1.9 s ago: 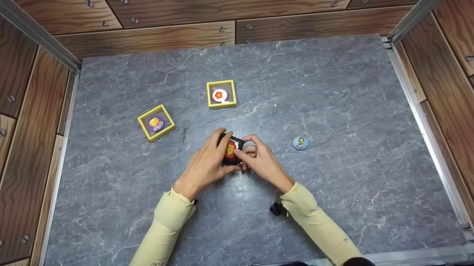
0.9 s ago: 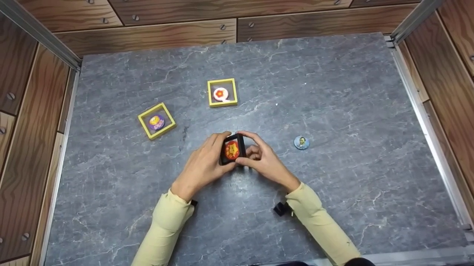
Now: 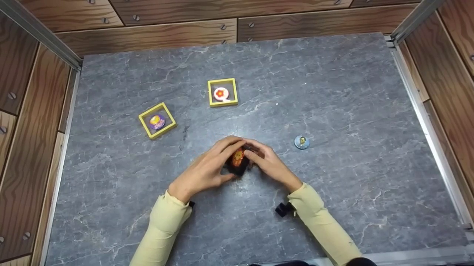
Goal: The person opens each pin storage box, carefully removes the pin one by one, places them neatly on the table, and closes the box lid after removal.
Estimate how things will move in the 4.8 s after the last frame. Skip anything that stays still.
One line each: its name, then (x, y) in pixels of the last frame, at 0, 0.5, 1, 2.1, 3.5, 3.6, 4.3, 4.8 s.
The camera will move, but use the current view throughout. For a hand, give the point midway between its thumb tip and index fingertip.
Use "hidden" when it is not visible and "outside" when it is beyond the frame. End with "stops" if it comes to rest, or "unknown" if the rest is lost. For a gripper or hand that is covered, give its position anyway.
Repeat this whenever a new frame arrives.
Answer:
left hand: (248, 162) (250, 163) (251, 161) (253, 163) (245, 154) stops
right hand: (248, 149) (248, 150) (250, 154) (252, 156) (257, 151) (256, 151) (258, 149) (253, 150)

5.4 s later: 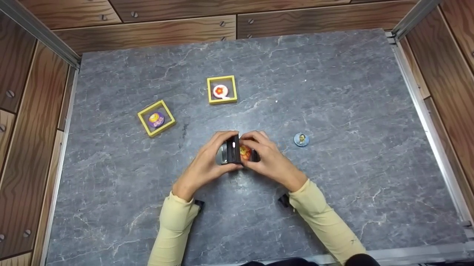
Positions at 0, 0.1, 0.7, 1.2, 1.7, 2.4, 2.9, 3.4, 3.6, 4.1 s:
black square pin display box: (238, 150) (239, 150) (242, 151) (251, 150) (255, 148) stops
round red and yellow pin: (244, 152) (245, 153) (248, 156) (257, 154) (260, 152) (258, 150) (258, 149) (259, 149) (261, 149) (266, 147)
left hand: (247, 153) (247, 153) (250, 154) (257, 153) (262, 151) stops
right hand: (247, 155) (247, 158) (250, 160) (258, 157) (261, 155) (258, 155) (259, 152) (258, 153) (259, 153) (267, 150)

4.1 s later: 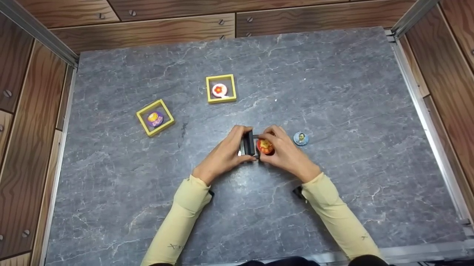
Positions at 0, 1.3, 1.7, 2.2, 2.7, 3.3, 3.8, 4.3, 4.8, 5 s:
round red and yellow pin: (265, 146) (311, 140) (323, 138) (329, 136) stops
right hand: (266, 149) (311, 143) (322, 141) (328, 139) (327, 139) (329, 140) (328, 139) (327, 130) (314, 130) (305, 132)

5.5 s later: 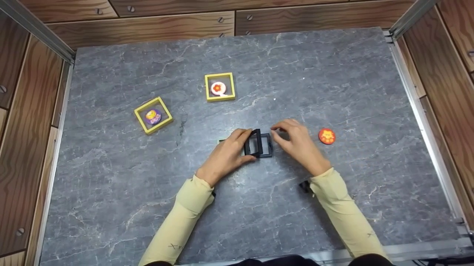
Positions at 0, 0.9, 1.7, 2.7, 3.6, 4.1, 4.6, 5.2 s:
left hand: (261, 147) (263, 147) (266, 147) (267, 148) (262, 143) (237, 125) (233, 108) (231, 98)
right hand: (277, 135) (264, 136) (271, 136) (272, 138) (272, 139) (272, 139) (272, 139) (272, 133)

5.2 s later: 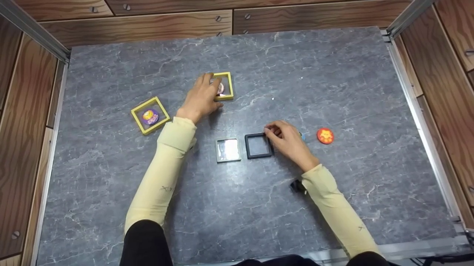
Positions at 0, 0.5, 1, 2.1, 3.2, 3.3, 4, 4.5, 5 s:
yellow display box with white flower pin: (218, 86) (219, 86) (219, 86) (229, 97) (233, 112) (234, 112) (241, 115) stops
left hand: (229, 98) (231, 95) (232, 92) (242, 102) (244, 116) (244, 117) (250, 121) stops
right hand: (271, 133) (270, 127) (266, 123) (258, 114) (250, 116) (251, 116) (256, 111) (258, 108) (256, 113)

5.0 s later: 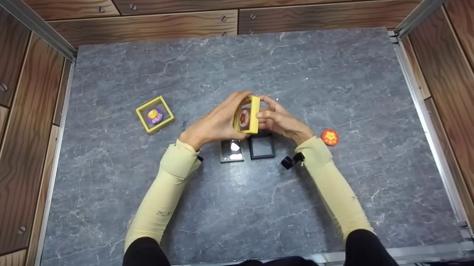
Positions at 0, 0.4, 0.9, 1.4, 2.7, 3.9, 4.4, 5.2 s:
yellow display box with white flower pin: (247, 115) (246, 114) (246, 111) (245, 113) (234, 111) (230, 114) (230, 116) (228, 119)
left hand: (257, 119) (255, 118) (256, 116) (255, 117) (244, 114) (232, 116) (228, 118) (225, 120)
right hand: (260, 113) (258, 114) (257, 109) (255, 109) (250, 108) (249, 110) (250, 113) (249, 116)

